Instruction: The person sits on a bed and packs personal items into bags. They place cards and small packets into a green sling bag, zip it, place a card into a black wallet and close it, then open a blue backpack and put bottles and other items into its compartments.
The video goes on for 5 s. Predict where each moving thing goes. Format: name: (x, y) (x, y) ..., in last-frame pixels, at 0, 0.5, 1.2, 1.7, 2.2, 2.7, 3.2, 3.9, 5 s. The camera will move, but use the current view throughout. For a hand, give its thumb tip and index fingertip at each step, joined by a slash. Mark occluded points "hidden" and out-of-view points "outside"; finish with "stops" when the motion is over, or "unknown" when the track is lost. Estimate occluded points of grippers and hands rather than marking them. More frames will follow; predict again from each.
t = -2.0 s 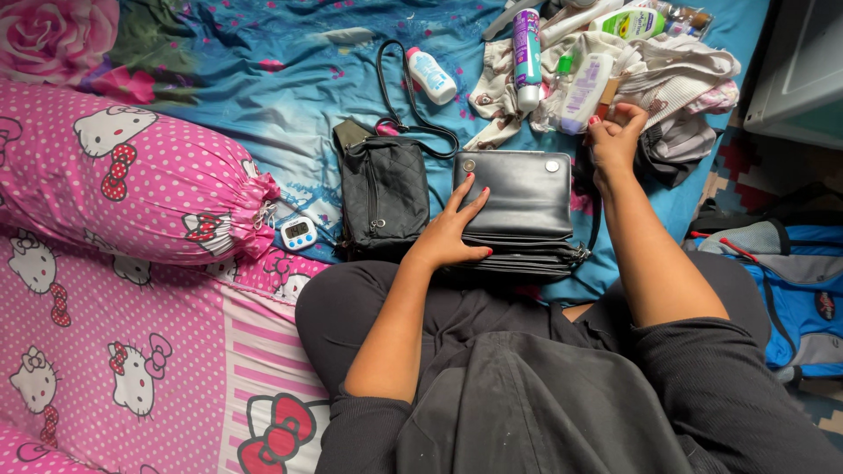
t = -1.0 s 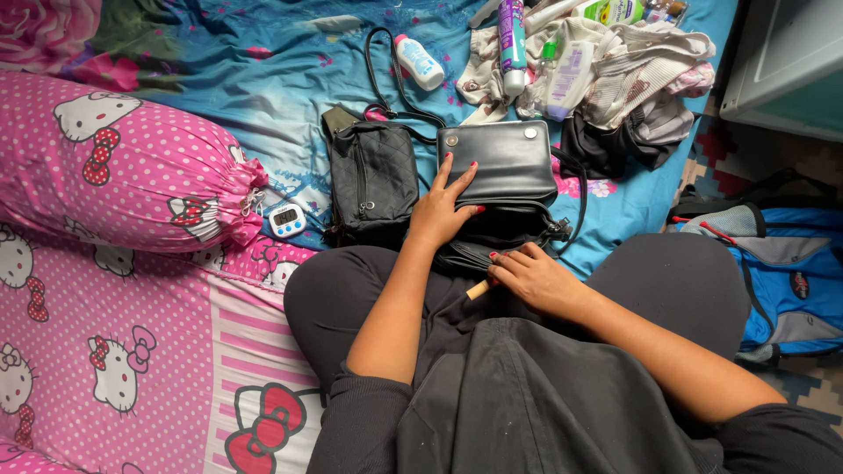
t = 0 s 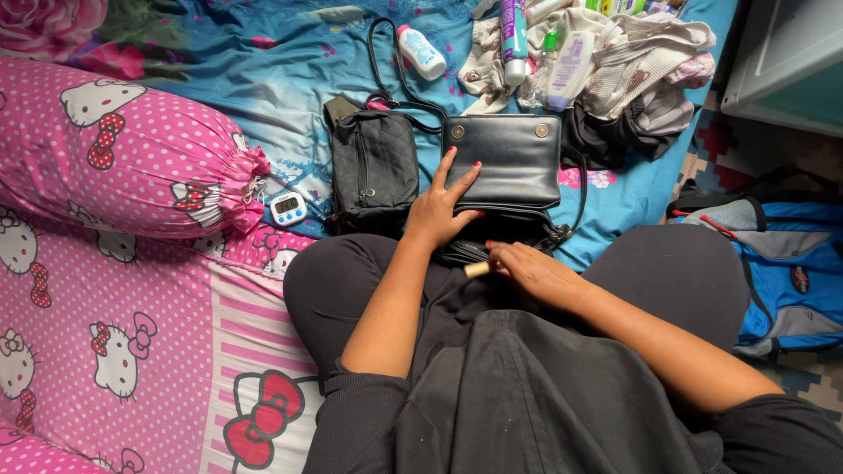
small beige cosmetic tube: (479, 270) (480, 272) (483, 282) (484, 216) hidden hidden hidden hidden hidden
left hand: (478, 217)/(480, 164) (480, 215)/(481, 165) (475, 208)/(475, 161) (477, 204)/(472, 159) (477, 208)/(475, 162) (476, 245)/(474, 165) (452, 222)/(475, 162) (481, 238)/(469, 168) (477, 237)/(436, 150)
right hand: (501, 275)/(498, 265) (497, 275)/(496, 257) (504, 275)/(493, 256) (504, 250)/(501, 224) (507, 247)/(495, 232) (517, 260)/(515, 249) (513, 255)/(517, 232) (516, 241)/(509, 230) (549, 154)/(542, 143)

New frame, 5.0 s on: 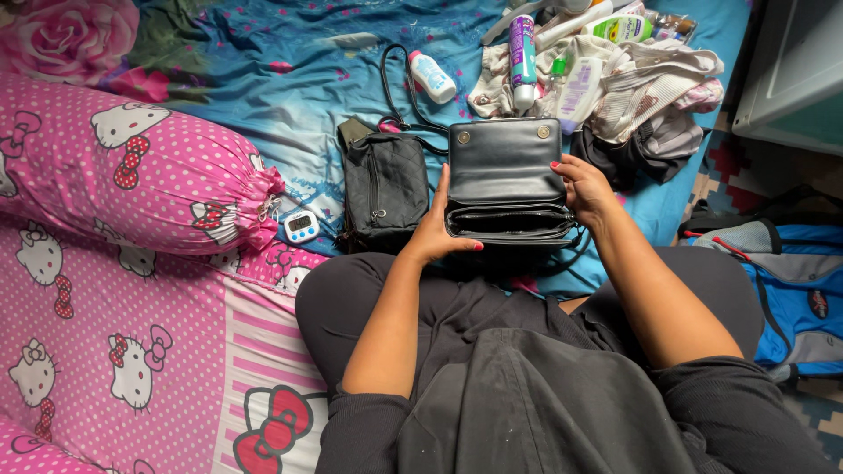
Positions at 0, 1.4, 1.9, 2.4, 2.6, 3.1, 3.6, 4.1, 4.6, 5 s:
black leather flap handbag: (508, 191) (499, 212) (499, 209) (501, 199) (501, 199) (503, 198) (504, 202) (495, 200) (392, 147) (319, 147)
left hand: (481, 248)/(441, 163) (459, 217)/(443, 160) (437, 237)/(443, 165) (474, 227)/(440, 166) (472, 227)/(440, 167) (470, 227)/(440, 168) (474, 234)/(441, 170) (463, 208)/(434, 175) (354, 193)/(378, 173) (312, 200)/(334, 183)
right hand: (553, 167)/(546, 155) (565, 226)/(530, 214) (551, 235)/(525, 219) (540, 236)/(532, 210) (539, 204)/(582, 161) (527, 218)/(556, 174) (536, 217)/(557, 177) (537, 201)/(555, 158) (480, 165)/(481, 115) (433, 245)/(420, 172)

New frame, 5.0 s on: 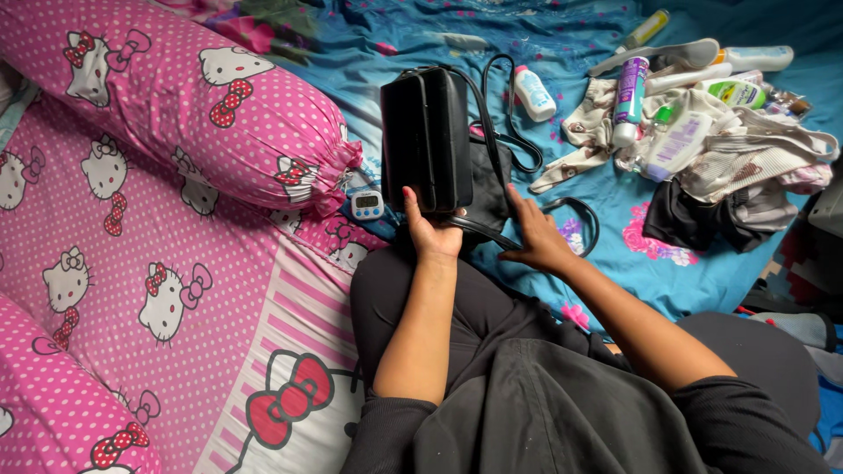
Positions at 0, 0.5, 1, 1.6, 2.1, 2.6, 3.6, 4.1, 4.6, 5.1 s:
black leather flap handbag: (427, 141) (398, 159) (393, 140) (400, 147) (425, 140) stops
blue and grey backpack: (817, 362) (817, 362) (817, 362) (817, 362) (817, 362) (817, 362) (798, 402) (796, 396) outside outside
left hand: (403, 189)/(423, 178) (386, 191)/(400, 189) (392, 183)/(391, 190) (389, 179)/(403, 184) (481, 185)/(454, 163) (754, 271)/(777, 256) (810, 365)/(831, 343) (811, 360)/(835, 340) outside outside
right hand: (503, 261)/(512, 188) (561, 191)/(568, 184) (435, 139)/(442, 117) (459, 172)/(453, 145) (555, 191)/(546, 172) (793, 285)/(791, 268) (834, 427)/outside (831, 414)/outside outside outside

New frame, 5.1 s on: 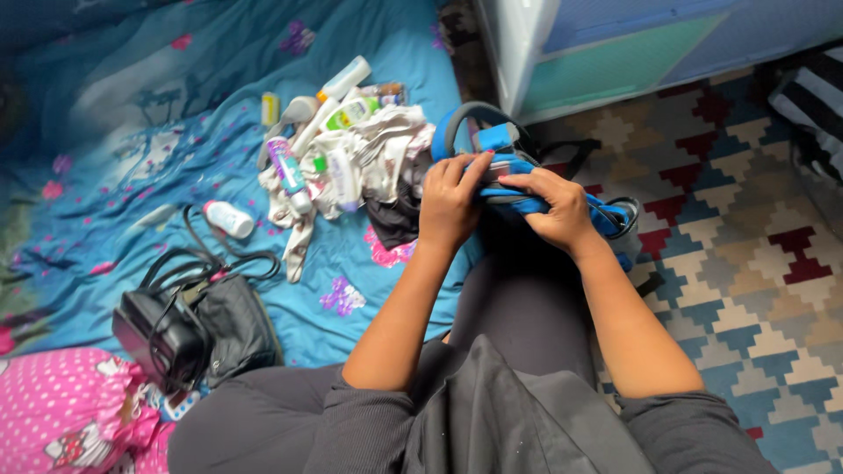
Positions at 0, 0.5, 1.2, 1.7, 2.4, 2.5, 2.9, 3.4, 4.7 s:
blue and grey backpack: (533, 191) (526, 182) (414, 216) (427, 209) (421, 205) (419, 217) (424, 213) (425, 210) (430, 209)
left hand: (479, 192)/(489, 151) (440, 216)/(449, 182) (322, 302)/(316, 294) (345, 245)/(303, 232) (340, 273)/(368, 270) (347, 273)/(376, 271) (352, 275)/(325, 271) (408, 300)/(393, 291) (356, 281)/(330, 269)
right hand: (528, 206)/(505, 178) (559, 173)/(560, 174) (355, 239)/(329, 221) (461, 193)/(492, 144) (360, 169)/(343, 142) (363, 181)/(342, 166) (464, 207)/(455, 200) (413, 292)/(410, 287) (399, 292)/(387, 286)

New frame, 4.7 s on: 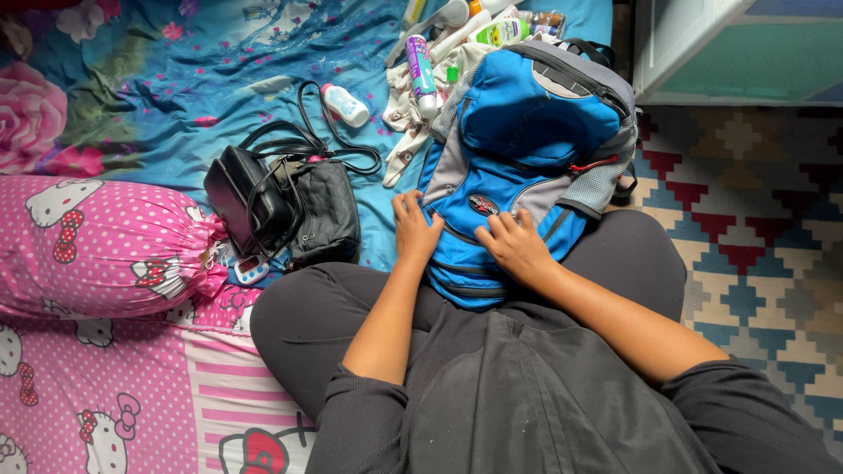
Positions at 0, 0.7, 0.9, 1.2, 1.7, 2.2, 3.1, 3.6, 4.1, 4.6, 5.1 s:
left hand: (437, 216)/(418, 195) (452, 220)/(428, 181) (454, 217)/(433, 177) (444, 206)/(420, 185) (438, 199)/(434, 195) (430, 199)/(415, 190) (537, 187)/(525, 186) (531, 195)/(514, 182) (460, 145)/(455, 141) (474, 162)/(476, 151) (490, 138)/(492, 132)
right hand: (492, 240)/(484, 230) (512, 185)/(512, 176) (518, 184)/(518, 174) (500, 226)/(498, 207) (453, 225)/(443, 208) (508, 260)/(501, 254) (533, 205)/(540, 197) (557, 188)/(553, 162) (588, 179)/(588, 172) (530, 172)/(534, 165) (583, 172)/(582, 175)

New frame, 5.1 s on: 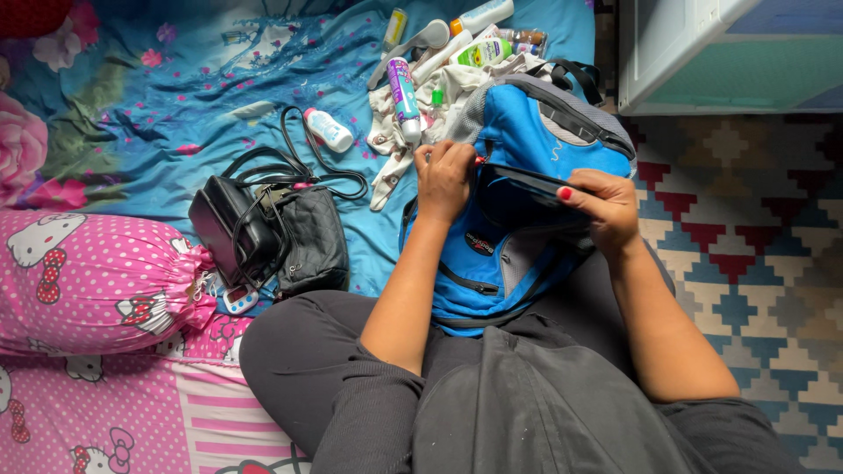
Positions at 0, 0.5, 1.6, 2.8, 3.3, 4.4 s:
blue and grey backpack: (516, 200) (528, 194) (483, 226) (460, 246) stops
white lotion bottle with purple cap: hidden hidden hidden (452, 141) (452, 141) (502, 225)
left hand: (470, 160)/(471, 155) (471, 141)/(472, 134) (405, 218)/(391, 193) (516, 290)/(525, 264) (483, 195)/(478, 193) (476, 216)/(486, 209)
right hand: (564, 195)/(563, 198) (593, 173)/(596, 176) (592, 145)/(592, 156) (542, 192)/(524, 162) (535, 188)/(521, 180) (549, 185)/(542, 173)

